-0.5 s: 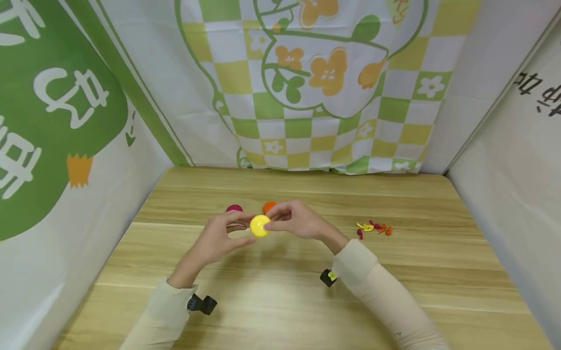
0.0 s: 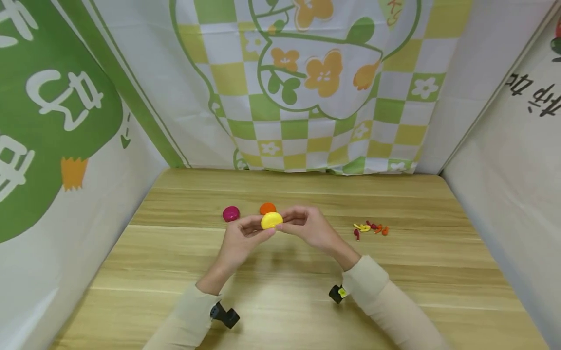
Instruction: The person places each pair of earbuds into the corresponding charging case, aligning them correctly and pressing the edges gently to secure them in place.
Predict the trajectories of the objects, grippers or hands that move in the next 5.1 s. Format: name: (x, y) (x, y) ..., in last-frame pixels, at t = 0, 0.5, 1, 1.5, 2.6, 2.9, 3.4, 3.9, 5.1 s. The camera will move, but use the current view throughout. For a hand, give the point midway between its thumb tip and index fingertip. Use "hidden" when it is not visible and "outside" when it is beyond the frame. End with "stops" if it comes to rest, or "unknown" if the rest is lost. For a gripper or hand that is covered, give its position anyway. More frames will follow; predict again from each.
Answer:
yellow earbud charging case: (272, 222) (284, 228) (288, 234) (288, 236) (293, 236) (294, 236) (293, 236) stops
left hand: (265, 225) (276, 229) (281, 235) (281, 236) (285, 239) (285, 239) (285, 239) (282, 239) (280, 239)
right hand: (270, 222) (281, 227) (285, 230) (285, 232) (290, 226) (295, 226) (329, 215) (353, 218) (350, 226)

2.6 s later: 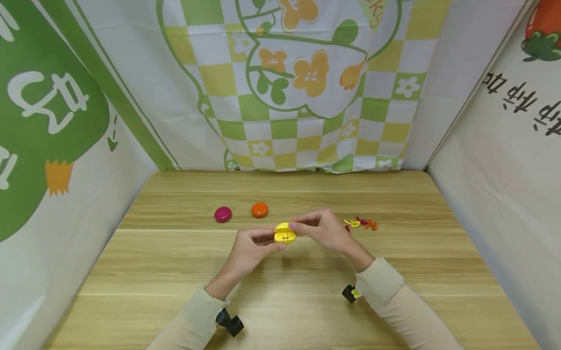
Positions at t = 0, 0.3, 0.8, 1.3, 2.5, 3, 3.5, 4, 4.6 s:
yellow earbud charging case: (285, 233) (286, 234) (285, 233) (283, 233) (281, 233) (281, 233) (285, 232) (289, 231) (295, 228)
yellow earbud: (350, 223) (350, 223) (350, 223) (350, 223) (345, 222) (342, 221) (341, 215) (333, 211) (315, 216)
left hand: (277, 237) (277, 237) (277, 237) (274, 237) (272, 237) (272, 237) (275, 236) (279, 235) (287, 231)
right hand: (282, 224) (287, 223) (320, 212) (343, 214) (341, 222) (339, 222) (336, 219) (329, 212) (316, 216)

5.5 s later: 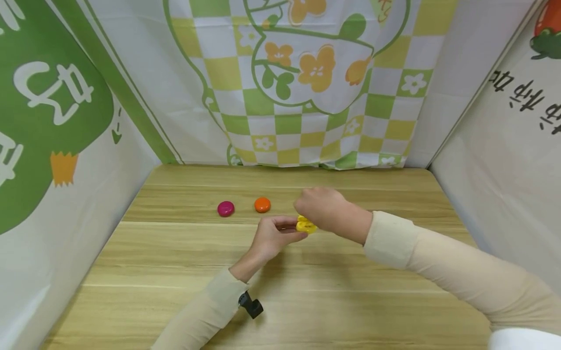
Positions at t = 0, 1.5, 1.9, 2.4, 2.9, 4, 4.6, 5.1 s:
yellow earbud: (355, 217) (355, 217) (355, 217) (355, 217) (356, 218) hidden (351, 187) (336, 193)
right hand: (303, 215) (319, 200) (341, 197) (347, 209) (345, 210) (344, 200) (340, 187) (330, 194)

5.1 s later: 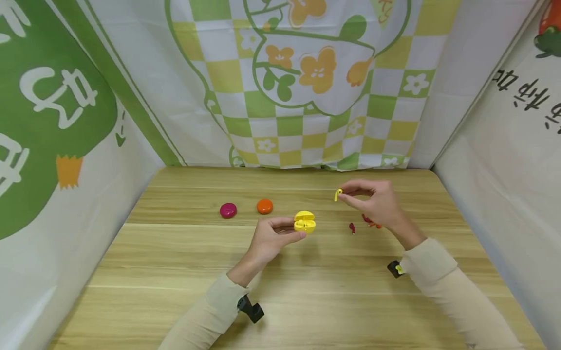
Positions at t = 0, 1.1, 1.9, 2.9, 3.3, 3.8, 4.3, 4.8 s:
yellow earbud: (337, 194) (309, 221) (307, 223) (307, 224) (309, 225) hidden hidden hidden
right hand: (331, 195) (304, 221) (303, 225) (304, 211) (299, 213) (296, 217) (296, 220) (297, 224)

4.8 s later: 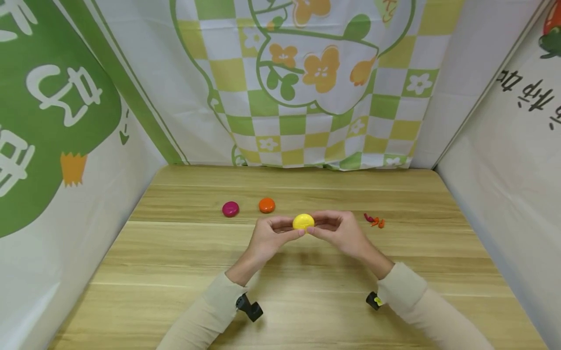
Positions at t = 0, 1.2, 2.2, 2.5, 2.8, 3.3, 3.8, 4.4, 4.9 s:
yellow earbud charging case: (303, 223) (303, 202) stops
orange earbud charging case: (266, 205) (266, 205) (266, 205) (266, 205) (266, 205) (266, 205) (268, 203) (276, 193) (290, 210)
left hand: (295, 225) (293, 203) (292, 212) (284, 211) (261, 210) (255, 210) (257, 207) (265, 197) (280, 213)
right hand: (299, 223) (298, 203) (299, 209) (298, 205) (285, 199) (268, 201) (265, 204) (271, 196) (287, 213)

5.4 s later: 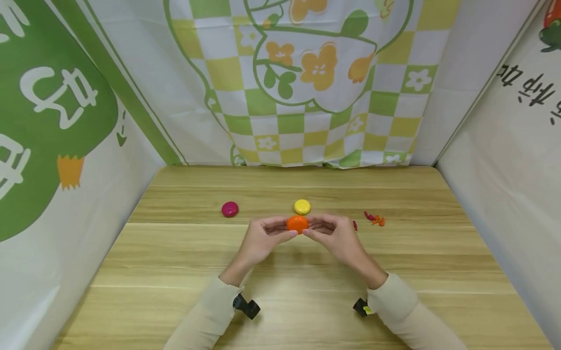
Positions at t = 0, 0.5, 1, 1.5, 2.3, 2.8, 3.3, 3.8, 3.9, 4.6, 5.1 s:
right hand: (296, 226) (297, 226) (297, 227) (296, 226) (297, 227) (299, 224) (307, 222) (360, 211) (367, 212) (370, 224) (370, 225)

